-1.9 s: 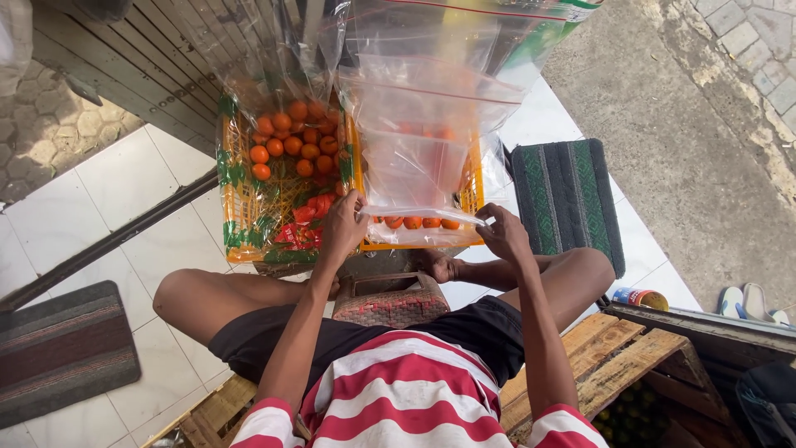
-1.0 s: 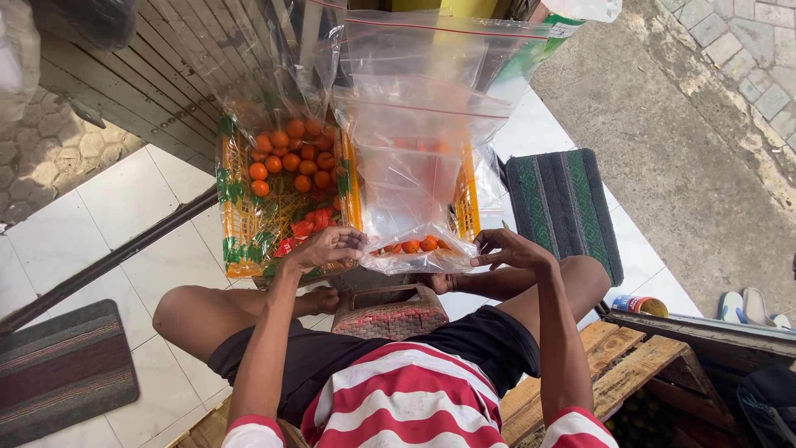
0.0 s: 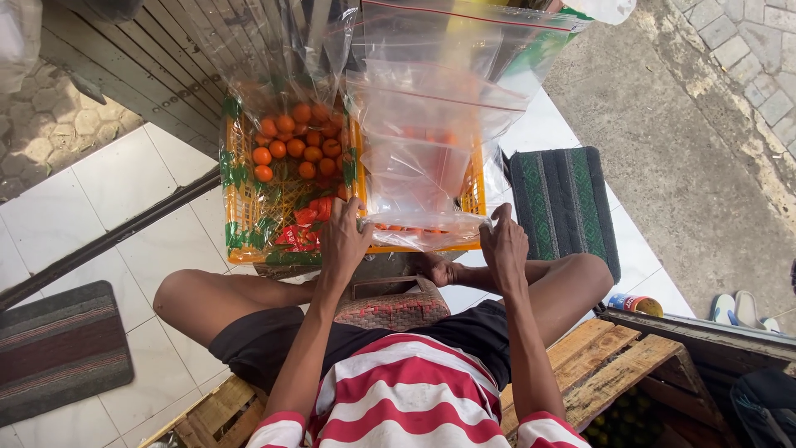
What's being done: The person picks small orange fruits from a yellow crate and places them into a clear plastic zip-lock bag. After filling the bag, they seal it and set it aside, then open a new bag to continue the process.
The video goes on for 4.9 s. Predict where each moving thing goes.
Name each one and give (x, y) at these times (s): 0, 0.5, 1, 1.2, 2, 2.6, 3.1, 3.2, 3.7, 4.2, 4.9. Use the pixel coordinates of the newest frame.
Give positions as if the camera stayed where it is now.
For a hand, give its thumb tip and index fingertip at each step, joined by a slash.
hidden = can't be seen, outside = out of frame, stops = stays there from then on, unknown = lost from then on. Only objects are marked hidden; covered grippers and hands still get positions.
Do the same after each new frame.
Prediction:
left hand: (364, 227)/(361, 213) (369, 247)/(365, 231) (371, 231)/(368, 222) (363, 222)/(365, 216) (370, 239)/(356, 234) (374, 245)/(371, 235) (356, 227)/(355, 223) (356, 228)/(354, 225) (366, 231)/(356, 222) (369, 234)/(361, 223) (355, 229)/(352, 220)
right hand: (487, 225)/(496, 219) (483, 258)/(477, 244) (471, 237)/(484, 237) (483, 223)/(493, 227) (475, 246)/(474, 238) (475, 237)/(495, 240) (496, 230)/(504, 238) (499, 229)/(504, 236) (478, 250)/(483, 234) (487, 235)/(498, 236) (486, 233)/(495, 228)

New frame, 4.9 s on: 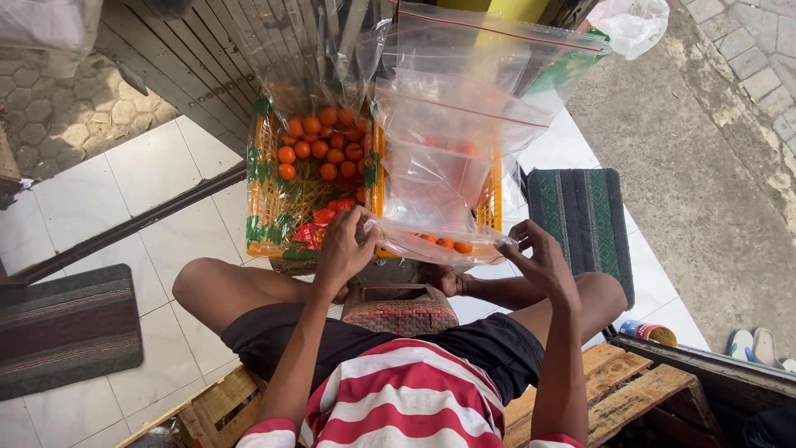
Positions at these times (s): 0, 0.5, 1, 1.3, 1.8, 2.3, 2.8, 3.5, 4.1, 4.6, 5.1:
clear zip-lock bag with a few small oranges: (438, 243) (442, 249) (443, 247) (440, 243) (444, 248) (442, 250) (440, 237) (431, 233) (437, 237) (456, 239) (452, 232)
left hand: (373, 230)/(370, 222) (372, 221)/(378, 225) (383, 247)/(375, 240) (373, 226)/(374, 221) (382, 232)/(382, 221) (382, 245)/(374, 237) (370, 229)/(363, 227) (367, 204)/(351, 216) (378, 226)/(363, 221) (389, 243)/(378, 236) (368, 211)/(365, 207)
right hand: (502, 245)/(511, 241) (508, 247)/(508, 250) (510, 245)/(521, 245) (510, 232)/(517, 244) (502, 256)/(509, 240) (509, 259)/(522, 263) (521, 246)/(521, 238) (512, 236)/(504, 232) (504, 243)/(510, 241) (535, 239)/(544, 239) (534, 242)/(542, 249)

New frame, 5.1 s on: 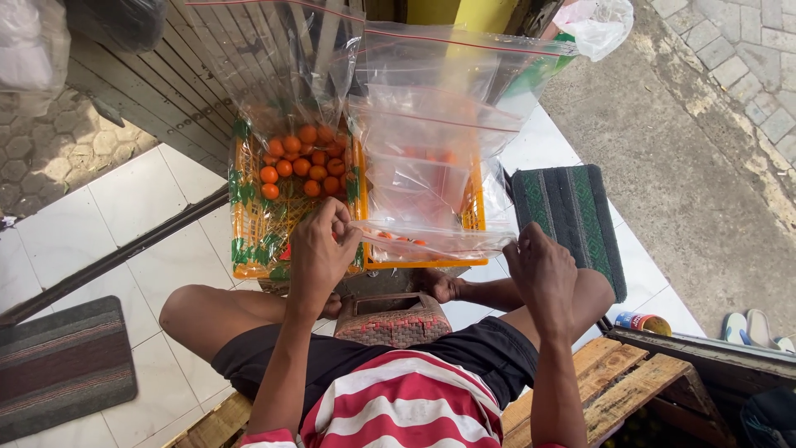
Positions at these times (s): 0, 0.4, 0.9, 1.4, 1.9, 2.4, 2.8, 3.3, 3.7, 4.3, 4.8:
left hand: (348, 229)/(345, 225) (357, 221)/(350, 212) (351, 231)/(348, 228) (350, 218)/(347, 221) (352, 227)/(347, 227) (351, 221)/(361, 211) (358, 221)/(364, 203) (355, 203)/(359, 201) (382, 195)/(383, 188) (385, 208)/(386, 201) (381, 207)/(383, 202)
right hand: (515, 248)/(523, 254) (503, 250)/(511, 251) (519, 240)/(522, 236) (523, 244)/(518, 235) (529, 243)/(515, 233) (528, 231)/(516, 222) (527, 239)/(519, 220) (536, 220)/(523, 229) (463, 228)/(478, 178) (422, 224)/(421, 204) (398, 206)/(393, 204)

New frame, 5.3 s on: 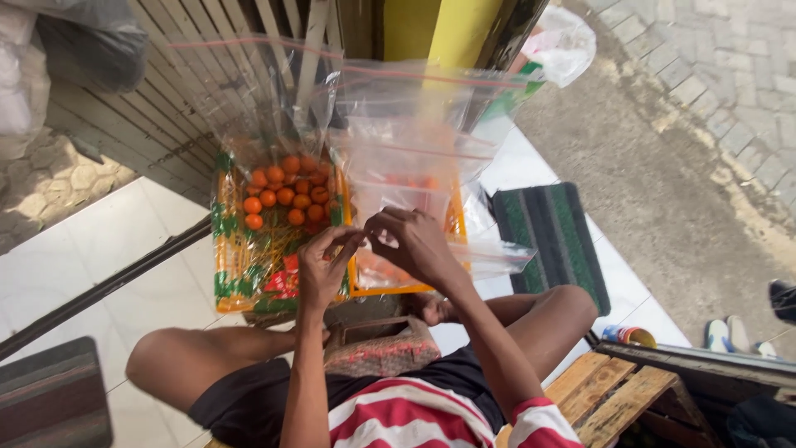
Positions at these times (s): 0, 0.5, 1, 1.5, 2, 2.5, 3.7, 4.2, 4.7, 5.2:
clear zip-lock bag with a few small oranges: (429, 263) (427, 263) (427, 263) (427, 265) (424, 265) (425, 267) (419, 264) (422, 266) (414, 268) (409, 268)
left hand: (359, 238)/(364, 234) (357, 236)/(361, 232) (357, 239)/(360, 236) (363, 244)/(364, 243) (363, 243)/(364, 243) (363, 243)/(364, 243) (352, 227)/(361, 227) (344, 220)/(355, 241) (334, 206)/(346, 236) (321, 209)/(334, 240)

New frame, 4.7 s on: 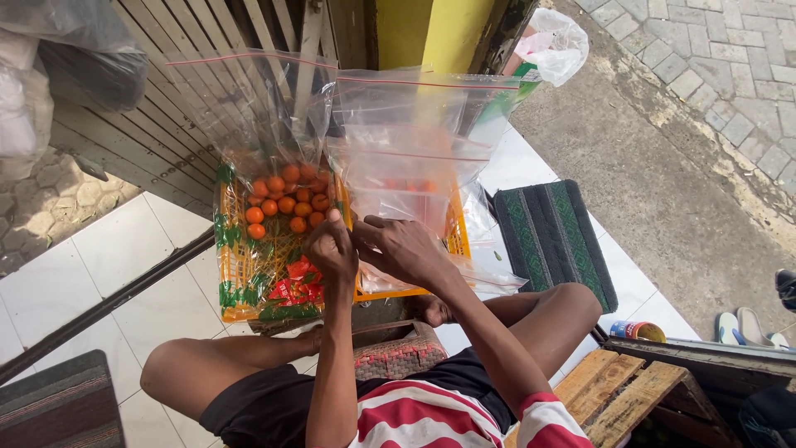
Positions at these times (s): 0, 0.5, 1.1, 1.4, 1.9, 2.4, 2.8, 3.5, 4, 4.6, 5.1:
clear zip-lock bag with a few small oranges: (417, 273) (412, 273) (411, 275) (412, 273) (401, 274) (391, 273) stops
right hand: (356, 248)/(368, 246) (368, 256)/(372, 256) (361, 255)/(373, 252) (372, 256)/(381, 252) (381, 258)/(382, 259) (385, 263)/(387, 262) (390, 269)/(390, 269) (412, 315)/(403, 272) (424, 324)/(407, 274) (412, 322)/(412, 279) (414, 279)/(417, 278)

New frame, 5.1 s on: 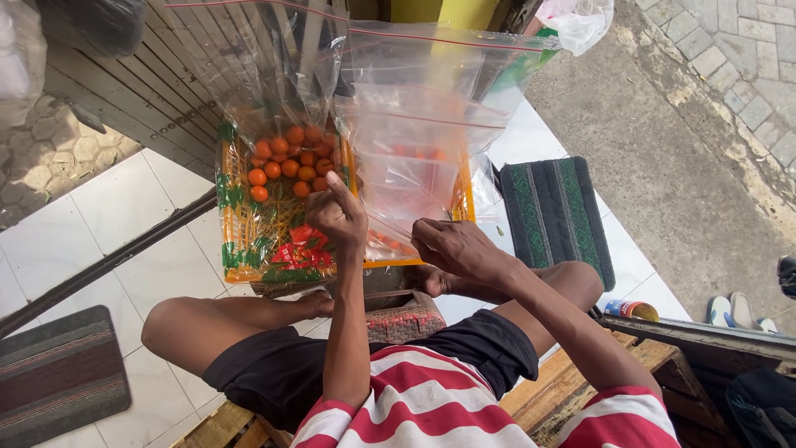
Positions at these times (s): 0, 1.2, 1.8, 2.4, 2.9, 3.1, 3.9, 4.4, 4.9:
clear zip-lock bag with a few small oranges: (398, 240) (414, 241) (415, 243) (411, 243) (412, 241) (413, 243) (416, 244) (416, 243) (413, 237)
left hand: (332, 177)/(356, 212) (422, 233)/(399, 224) (414, 217)/(397, 222) (395, 214)/(390, 223) (390, 212)/(389, 224) (388, 213)/(387, 224) (384, 212)/(385, 224) (377, 210)/(380, 221) (382, 193)/(377, 210)
right hand: (420, 247)/(422, 246) (423, 240)/(429, 238) (424, 247)/(431, 246) (427, 257)/(429, 251) (436, 256)/(434, 253) (437, 257)/(435, 254) (445, 271)/(444, 261) (453, 270)/(447, 262) (448, 260)/(448, 255)

